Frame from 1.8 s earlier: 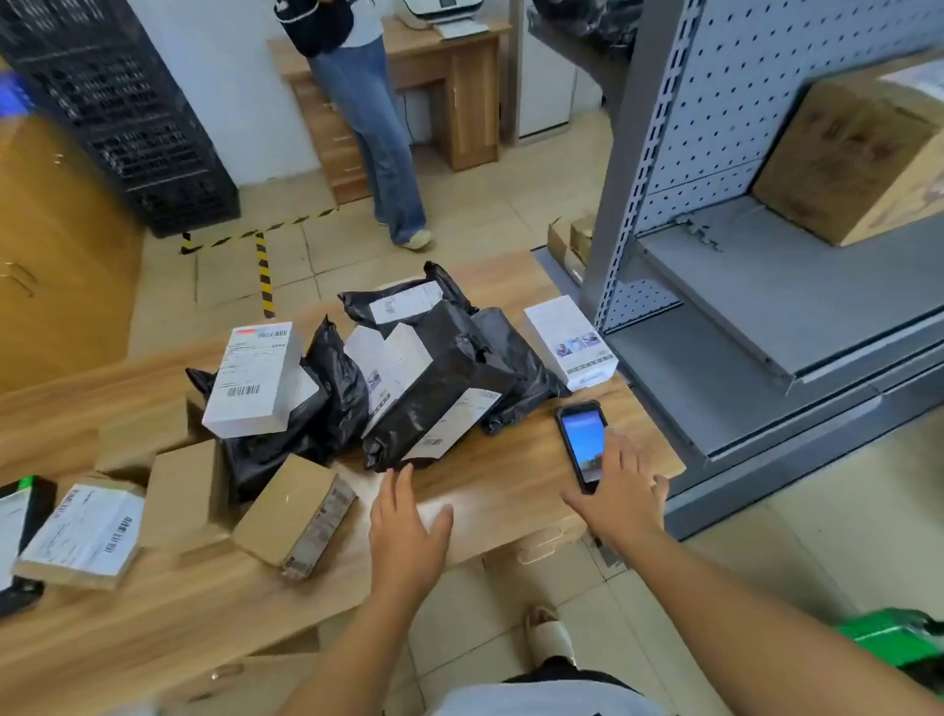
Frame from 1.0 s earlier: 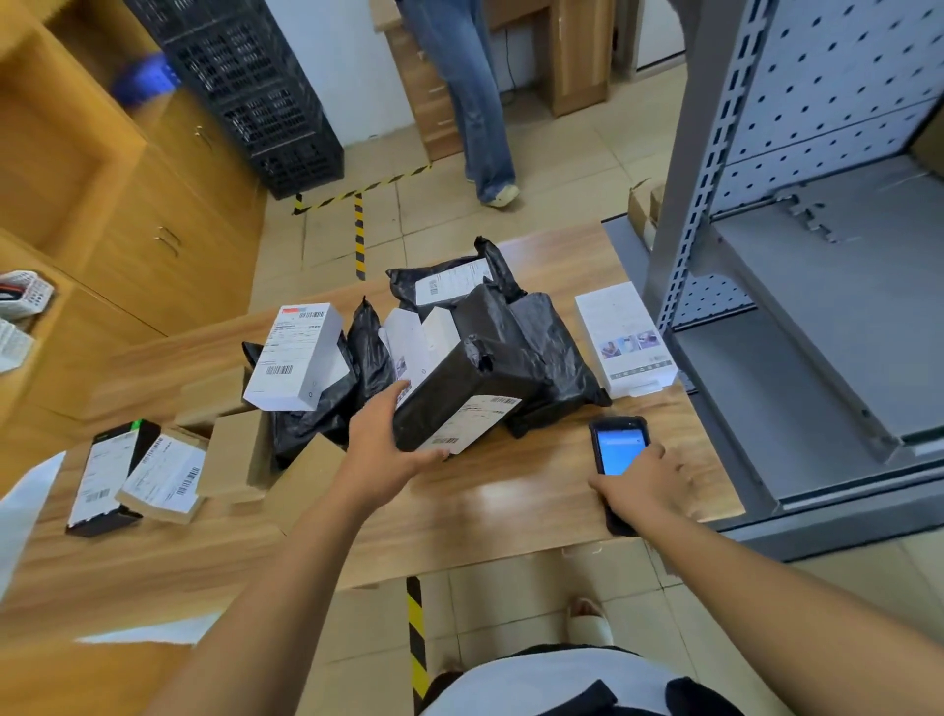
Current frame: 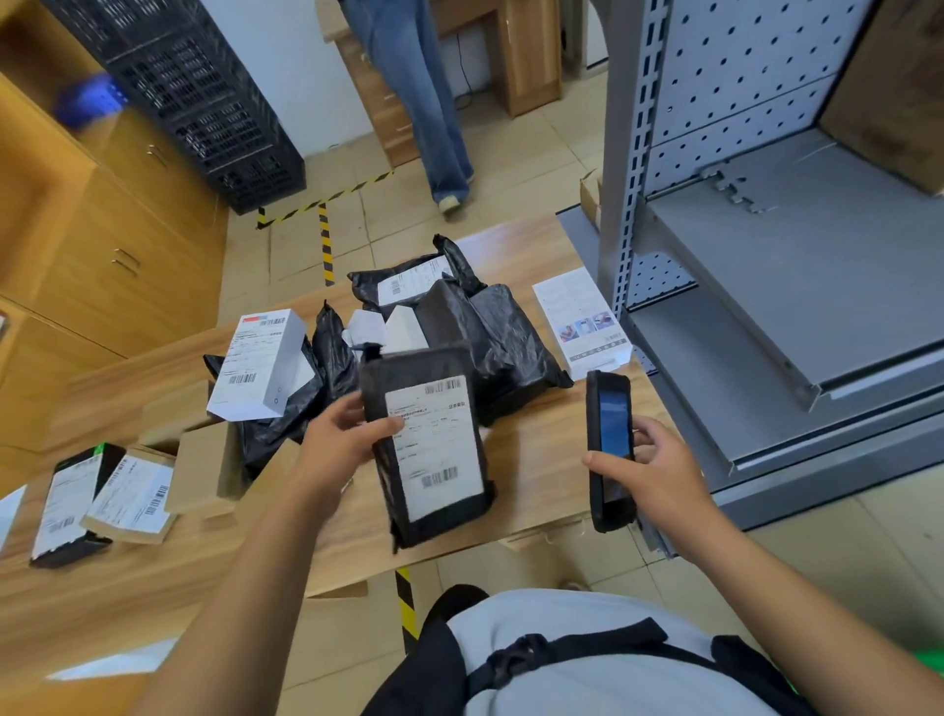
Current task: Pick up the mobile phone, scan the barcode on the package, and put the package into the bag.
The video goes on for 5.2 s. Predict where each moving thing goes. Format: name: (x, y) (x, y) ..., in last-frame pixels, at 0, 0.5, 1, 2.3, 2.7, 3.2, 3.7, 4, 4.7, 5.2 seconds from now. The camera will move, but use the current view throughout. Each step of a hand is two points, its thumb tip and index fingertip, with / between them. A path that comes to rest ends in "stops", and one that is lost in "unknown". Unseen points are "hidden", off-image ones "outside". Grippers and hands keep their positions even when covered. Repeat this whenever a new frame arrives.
black mobile phone scanner: (611, 450) (618, 468) (597, 464) (450, 519) (525, 523) (526, 553) (561, 556) (573, 541) (506, 481) (486, 492)
black plastic-wrapped package with label: (428, 443) (458, 491) (468, 493) (468, 493) (465, 485) (471, 484) (466, 496) (468, 500) (458, 497) (453, 501)
left hand: (399, 422)/(386, 392) (422, 485)/(421, 489) (438, 411)/(416, 393) (383, 447)/(409, 440) (435, 490)/(399, 468) (438, 491)/(403, 456) (430, 495)/(415, 455) (430, 493)/(416, 457) (434, 524)/(429, 511) (426, 541)/(416, 515)
right hand: (581, 454)/(607, 426) (588, 475)/(620, 425) (579, 469)/(573, 437) (409, 528)/(432, 497) (490, 556)/(528, 499) (490, 584)/(544, 532) (511, 569)/(575, 548) (523, 532)/(582, 515) (487, 476)/(484, 469) (465, 485)/(463, 484)

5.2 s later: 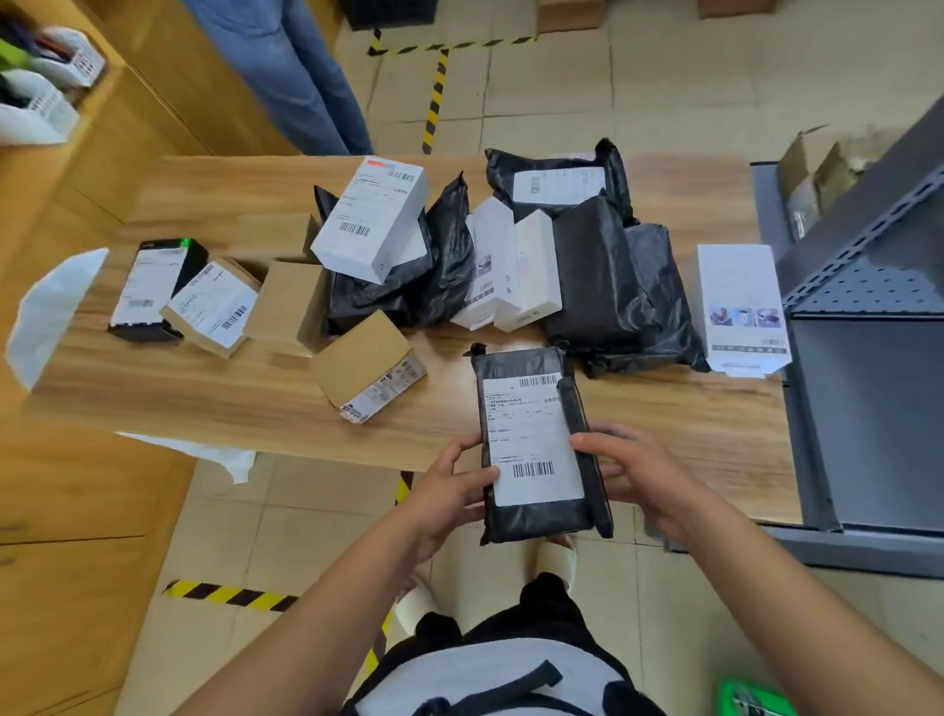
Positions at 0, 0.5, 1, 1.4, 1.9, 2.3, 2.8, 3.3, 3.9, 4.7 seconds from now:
black mobile phone scanner: (588, 458) (299, 498) (17, 486) outside outside outside outside outside outside (92, 332)
black plastic-wrapped package with label: (529, 441) (333, 437) (129, 456) (52, 417) (27, 364) (39, 322) (108, 328) hidden hidden hidden
flat black box with green corner: (155, 288) (155, 288) (155, 288) (155, 288) (155, 288) (155, 288) (155, 288) (155, 288) (164, 295) (105, 327)
left hand: (499, 473)/(492, 441) (245, 523)/(236, 453) outside/(10, 506) outside outside outside (8, 323)/(11, 311) (61, 304)/(75, 299) (153, 270)/(148, 234) (116, 316)/(98, 265)
right hand: (570, 442)/(562, 437) (257, 491)/(290, 448) outside/(42, 436) outside outside outside outside outside outside (51, 317)/(128, 304)

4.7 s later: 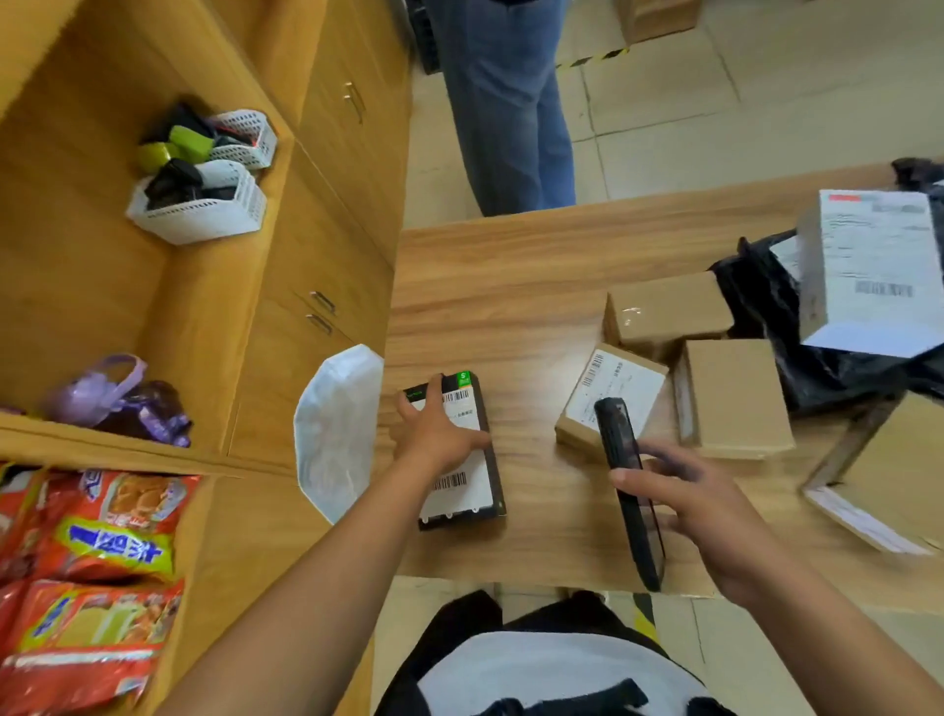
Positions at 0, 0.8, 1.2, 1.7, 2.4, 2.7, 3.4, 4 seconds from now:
black mobile phone scanner: (631, 492) (552, 510) (497, 589) (502, 686) outside outside (501, 629) (495, 588)
flat black box with green corner: (453, 449) (453, 501) (458, 497) (463, 495) (467, 493) (464, 495) (464, 499) (439, 485)
left hand: (488, 438)/(435, 373) (411, 477)/(373, 431) (420, 497)/(399, 453) (426, 493)/(410, 443) (425, 493)/(426, 439) (422, 496)/(431, 441) (486, 539)/(442, 446) (446, 548)/(415, 453)
right hand: (608, 485)/(611, 435) (523, 502)/(527, 468) (451, 583)/(490, 517) (430, 681)/(515, 647) (441, 698)/(531, 676) (454, 706)/(548, 679) (470, 606)/(499, 579) (457, 568)/(510, 531)

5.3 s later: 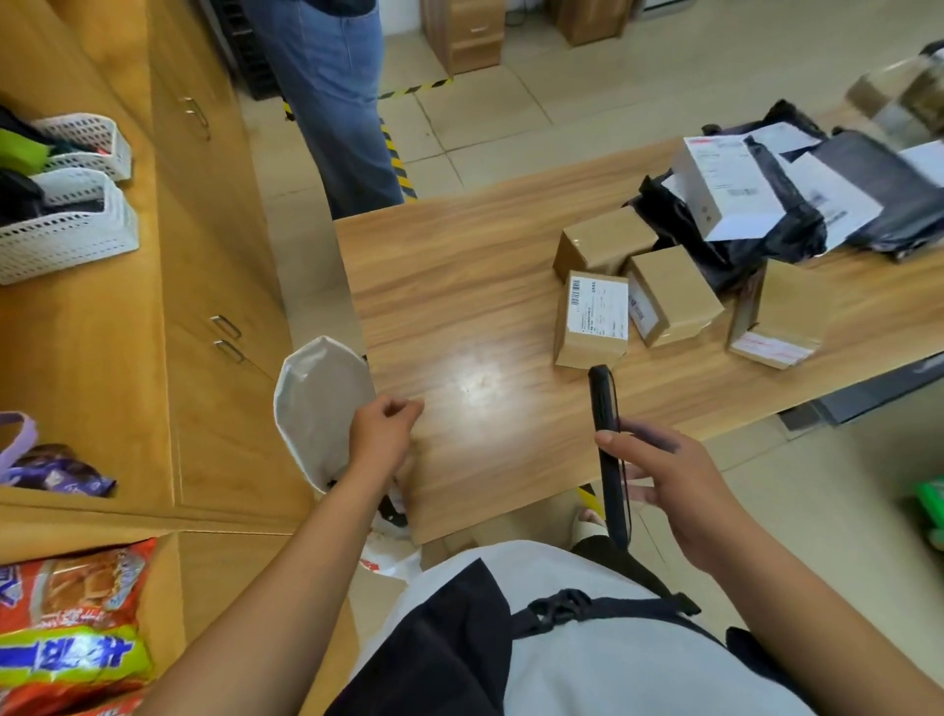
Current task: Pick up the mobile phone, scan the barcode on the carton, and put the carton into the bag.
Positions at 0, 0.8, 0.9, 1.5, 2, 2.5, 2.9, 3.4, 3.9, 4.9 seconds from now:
black mobile phone scanner: (611, 455) (818, 389) (827, 383) (811, 370) (789, 361) (821, 352) (805, 367) (809, 381) (743, 367) (568, 387)
small brown carton with white label: (593, 319) (594, 317) (594, 318) (607, 390) (604, 388) (608, 366) (599, 364) (599, 365) (554, 359) (313, 400)
left hand: (416, 398)/(416, 412) (637, 345)/(577, 299) (634, 348)/(576, 298) (592, 390)/(574, 369) (616, 427)/(562, 366) (598, 407)/(578, 338) (584, 403)/(567, 335) (581, 404)/(568, 333) (548, 401)/(523, 333) (333, 418)/(260, 418)
right hand: (605, 439)/(596, 422) (814, 368)/(788, 366) (827, 360)/(792, 361) (814, 356)/(767, 354) (777, 354)/(739, 342) (779, 363)/(782, 341) (754, 379)/(777, 364) (751, 385)/(778, 378) (696, 372)/(703, 354) (537, 375)/(545, 333)

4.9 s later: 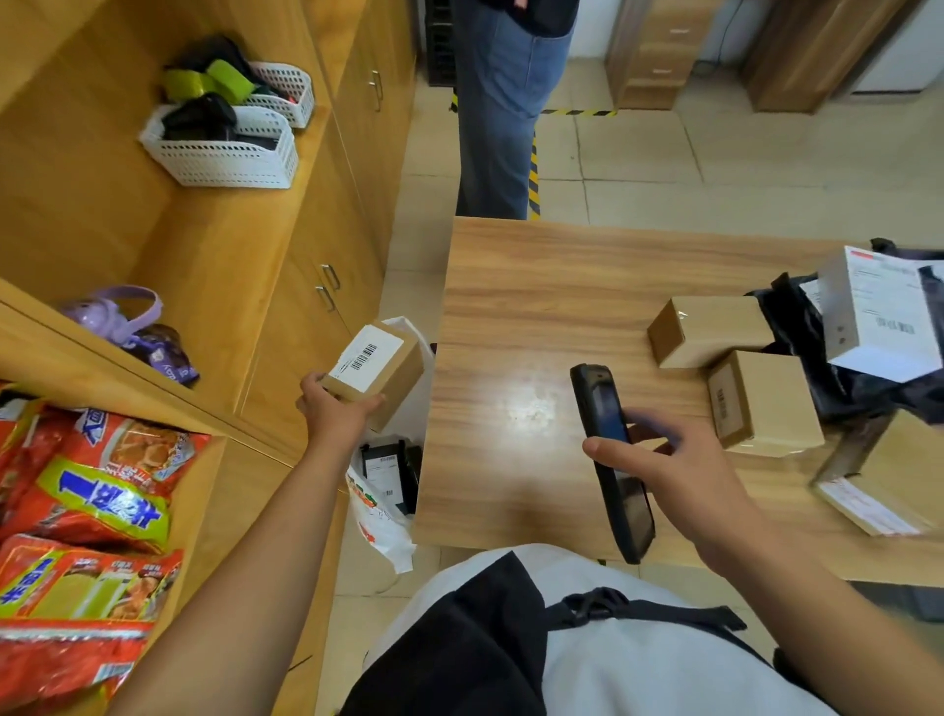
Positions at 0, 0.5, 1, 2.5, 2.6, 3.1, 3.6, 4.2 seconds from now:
black mobile phone scanner: (612, 462) (671, 518) (867, 626) outside outside outside outside outside
small taped brown carton with white label: (764, 403) (764, 403) (764, 403) (716, 476) (700, 476) (717, 493) (720, 495) (709, 482)
left hand: (385, 395)/(325, 371) (475, 402)/(466, 375) (674, 437)/(682, 411) (708, 488)/(712, 478) (687, 490)/(686, 485) (741, 554)/(717, 474) (709, 503)/(696, 488) (722, 544)/(699, 454)
right hand: (584, 439)/(610, 399) (649, 494)/(679, 456) (875, 593)/(861, 569) outside outside outside outside outside

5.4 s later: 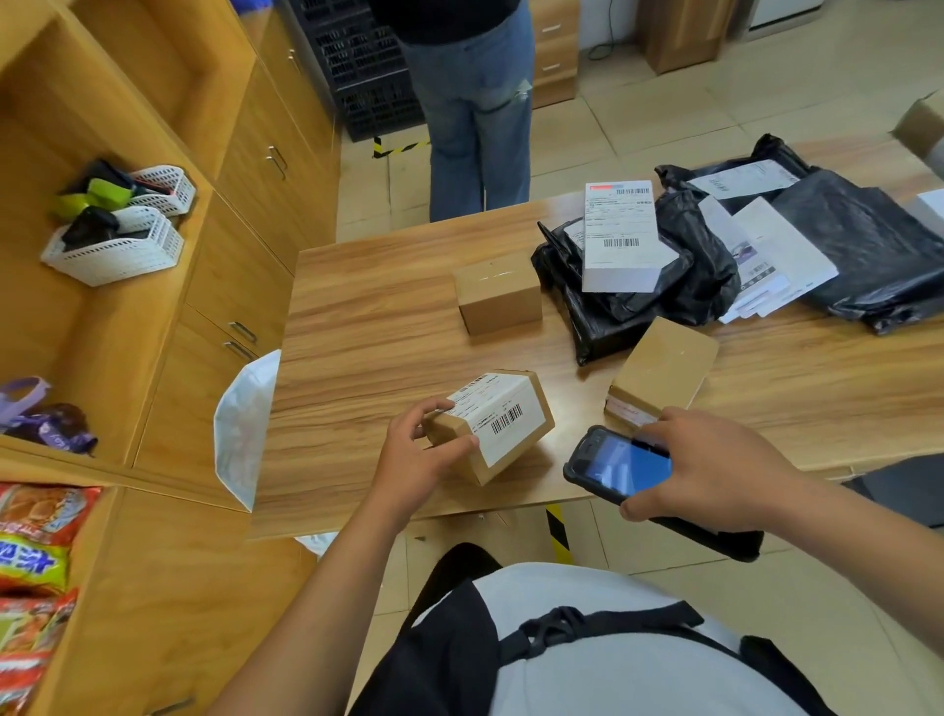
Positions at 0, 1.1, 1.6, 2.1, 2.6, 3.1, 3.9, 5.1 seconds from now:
black mobile phone scanner: (659, 492) (325, 407) (286, 408) (341, 415) (491, 481) (656, 505) (726, 502) (627, 446)
small taped brown carton with white label: (491, 424) (195, 383) (204, 397) hidden hidden hidden hidden hidden
brown carton with printed shipping label: (662, 375) (662, 375) (662, 375) (662, 375) (662, 375) (662, 377) (611, 387) (455, 349)
left hand: (474, 439)/(457, 405) (187, 397)/(175, 394) (201, 402)/(182, 400) (284, 363)/(287, 348) (442, 348)/(447, 330) (653, 417)/(630, 363) (598, 405)/(577, 379) (448, 409)/(414, 366)
right hand: (618, 507)/(646, 474) (272, 407)/(354, 362) (234, 400)/(325, 361) (307, 396)/(380, 367) (463, 446)/(533, 439) (633, 468)/(676, 474) (706, 464)/(740, 462) (578, 449)/(614, 421)

